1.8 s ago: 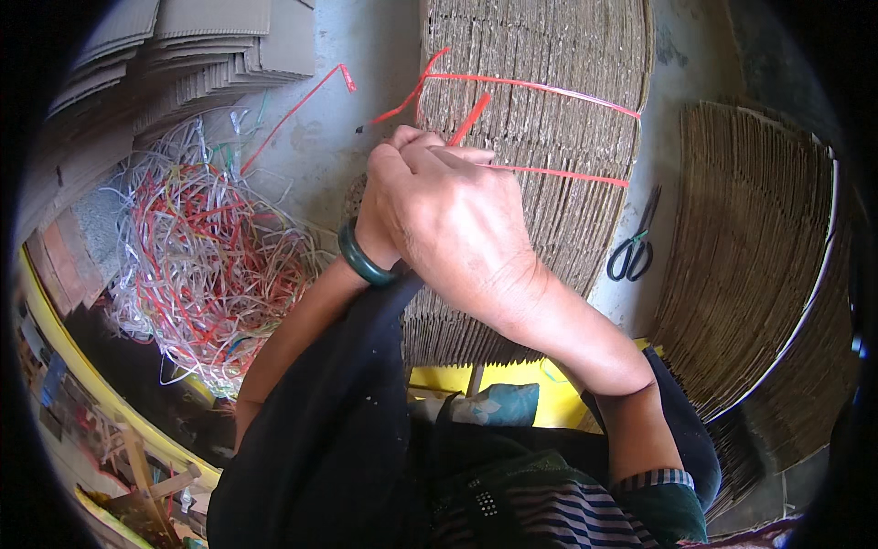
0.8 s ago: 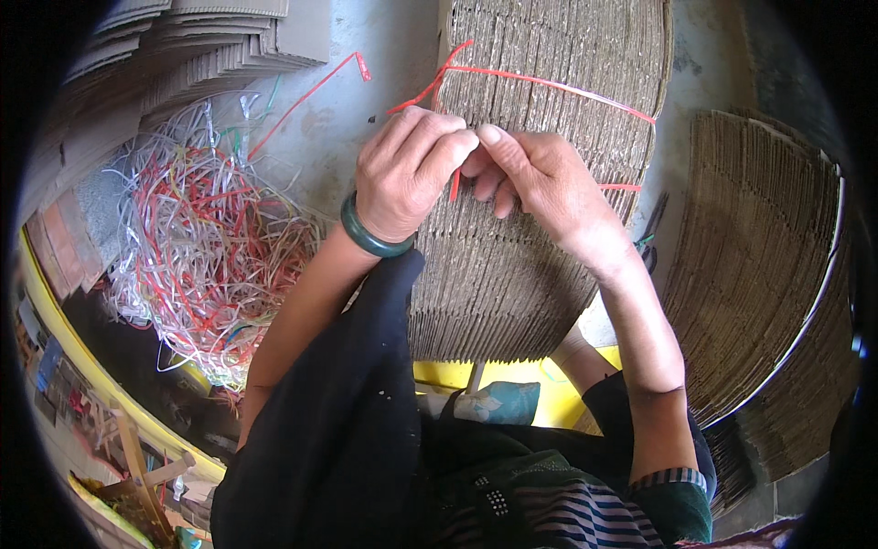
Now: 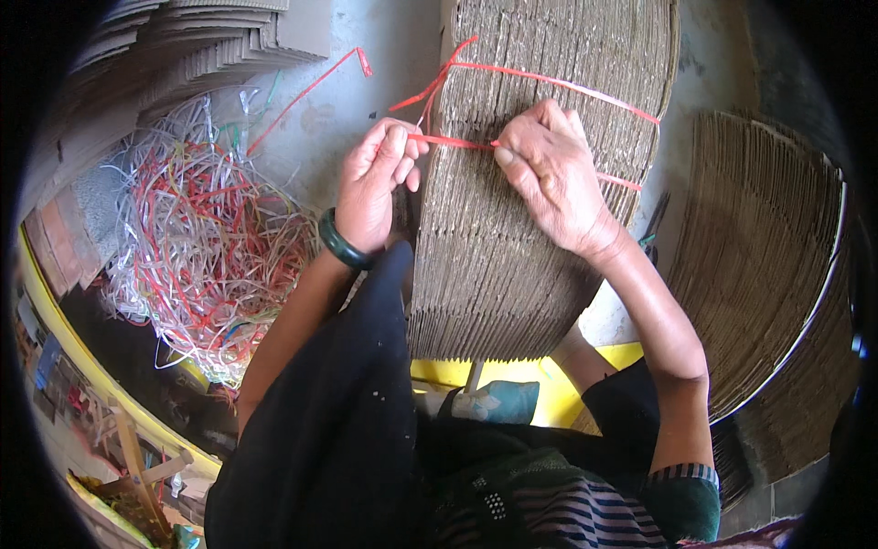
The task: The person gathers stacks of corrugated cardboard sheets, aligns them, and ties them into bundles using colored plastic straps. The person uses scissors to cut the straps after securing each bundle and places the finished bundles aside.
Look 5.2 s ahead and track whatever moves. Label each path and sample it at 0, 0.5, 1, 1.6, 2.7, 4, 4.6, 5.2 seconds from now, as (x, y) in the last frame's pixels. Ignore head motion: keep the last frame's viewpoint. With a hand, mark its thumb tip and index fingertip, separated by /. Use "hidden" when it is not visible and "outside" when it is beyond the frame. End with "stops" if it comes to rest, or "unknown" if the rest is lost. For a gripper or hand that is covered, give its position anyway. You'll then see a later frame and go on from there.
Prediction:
red plastic strap: (480, 144) (489, 148) (526, 159) (415, 124) (439, 141) (523, 143) hidden hidden
left hand: (396, 126)/(417, 142) (396, 104)/(407, 131) (412, 100)/(426, 123) (417, 128)/(422, 118) (432, 158)/(422, 149) (456, 236)/(437, 136) unknown
right hand: (499, 162)/(507, 160) (517, 167)/(524, 159) (386, 187)/(387, 182) (441, 146)/(411, 99) (455, 142)/(449, 141) (569, 220)/(571, 211) unknown

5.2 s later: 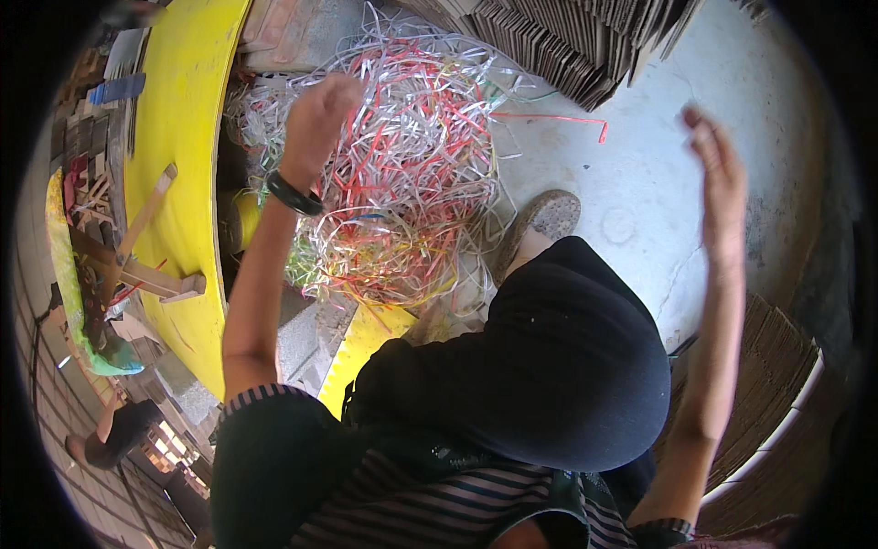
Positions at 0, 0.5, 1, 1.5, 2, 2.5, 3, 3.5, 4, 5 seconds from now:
thin knotted red plastic strap: hidden hidden (602, 160) (673, 146) (629, 180) (624, 165) stops
long red plastic strap: hidden hidden hidden hidden hidden hidden (678, 116) (651, 134) (631, 249) (685, 315)
left hand: (355, 92)/(359, 88) (384, 146)/(391, 137) (605, 144)/(621, 135) (579, 84)/(562, 87) (531, 99)/(558, 88) (357, 154)/(353, 153) (588, 106)/(573, 86) (448, 60)/(443, 72) (514, 144)/(509, 138) (683, 361)/(678, 353)
right hand: (697, 131)/(690, 108) (596, 218)/(595, 190) (673, 218)/(686, 139) (742, 256)/(728, 261) (718, 287)/(718, 283) (692, 264)/(694, 250) (654, 168)/(688, 94) (770, 263)/(757, 262) (696, 353)/(693, 351) (679, 412)/(684, 404)

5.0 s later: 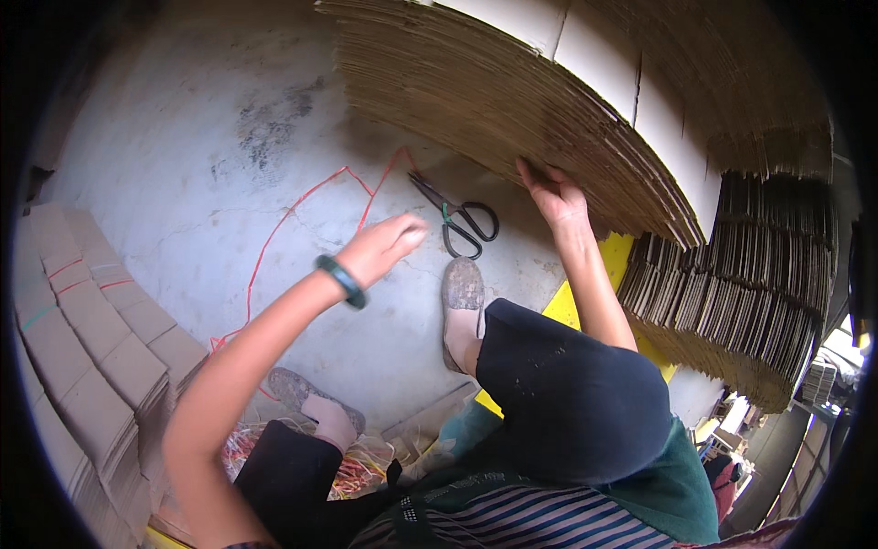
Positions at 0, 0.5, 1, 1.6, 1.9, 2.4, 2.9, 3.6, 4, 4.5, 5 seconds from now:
stack of loose corrugated cardboard sheets: (562, 96) (562, 96) (562, 96) (562, 96) (536, 82) (538, 83) (529, 87) (533, 89) (580, 15) (577, 36) hidden
left hand: (421, 237)/(422, 230) (517, 154)/(515, 143) (512, 153)/(510, 146) (518, 174)/(508, 164) (500, 159)/(527, 152) (504, 154)/(530, 143) (494, 150)/(524, 140) (544, 202)/(543, 172) (530, 108)/(564, 103) (527, 197)/(519, 150) (306, 63)/outside
right hand: (550, 163)/(542, 151) (553, 167)/(543, 156) (552, 172)/(541, 159) (562, 192)/(546, 179) (564, 191)/(545, 178) (606, 162)/(655, 106) (616, 164)/(650, 110) (660, 225)/(708, 167) (701, 126)/(746, 88) (690, 217)/(766, 156) unknown

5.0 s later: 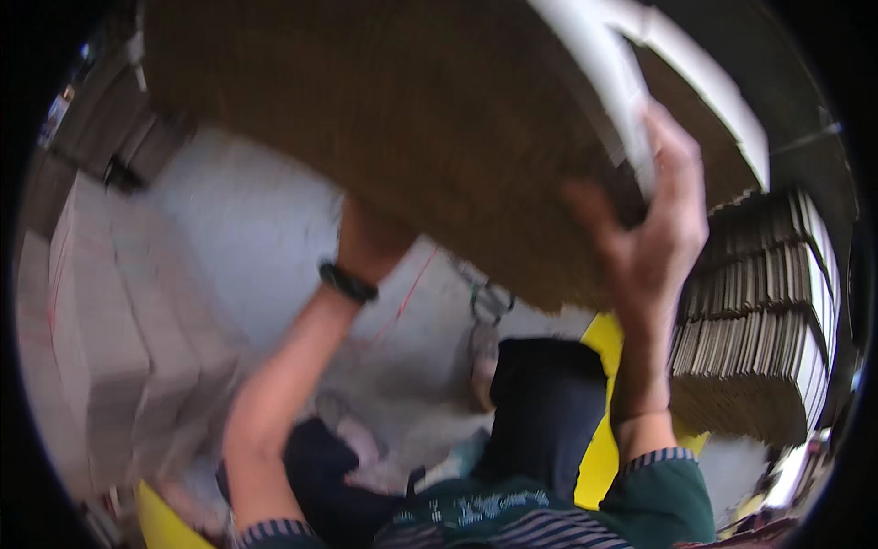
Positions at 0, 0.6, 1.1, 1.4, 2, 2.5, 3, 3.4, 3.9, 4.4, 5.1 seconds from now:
stack of loose corrugated cardboard sheets: (425, 117) (269, 233) (286, 266) (279, 297) (337, 340) (331, 339) (328, 329) (324, 324) stops
left hand: (386, 180)/(414, 153) (134, 235)/(151, 203) (207, 283)/(216, 262) (167, 310)/(170, 275) (290, 348)/(311, 353) (348, 349)/(332, 315) (387, 323)/(380, 290) stops
right hand: (568, 179)/(638, 110) (284, 177)/(285, 112) (322, 240)/(326, 197) (292, 223)/(301, 186) (356, 307)/(367, 292) (354, 300)/(369, 291) (377, 260)/(379, 283) (315, 227)/(328, 216) (323, 227)/(306, 228) (313, 236)/(309, 224) (303, 247)/(299, 233)

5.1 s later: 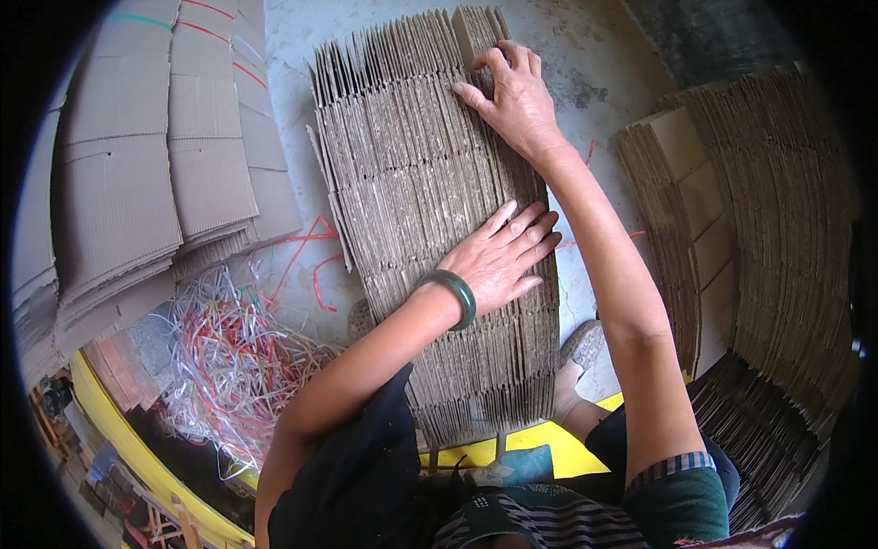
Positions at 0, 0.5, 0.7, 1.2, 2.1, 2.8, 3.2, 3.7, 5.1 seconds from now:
stack of loose corrugated cardboard sheets: (442, 213) (444, 215) (442, 216) (444, 217) (442, 217) (443, 215) (447, 213) (446, 216) (455, 237)
right hand: (472, 87)/(479, 63) (474, 88)/(452, 71) (466, 87)/(462, 68) (453, 87)/(442, 60) (429, 91)/(427, 64) (390, 101)/(408, 75) (402, 97)/(378, 70) (372, 103)/(384, 80) (828, 319)/(839, 305)

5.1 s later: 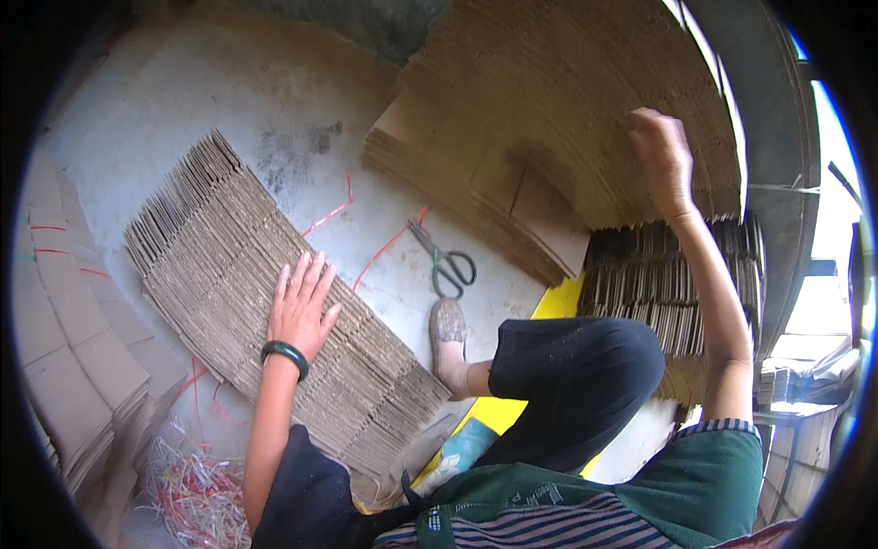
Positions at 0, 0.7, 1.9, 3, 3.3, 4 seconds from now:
thin knotted red plastic strap: (322, 220) (322, 220) (322, 220) (210, 357) (205, 356) (201, 364)
single flat cardboard sheet: (487, 172) (480, 175) (334, 258) hidden hidden hidden
left hand: (334, 308)/(331, 266) (332, 311)/(334, 266) (347, 309)/(328, 266) (207, 352)/(216, 345) (200, 355)/(212, 347) (196, 364)/(204, 353)
right hand: (637, 134)/(638, 115) (538, 198)/(542, 184) (333, 262)/(336, 249) (334, 206)/(329, 211) (339, 212)/(337, 209) (340, 219)/(346, 212)

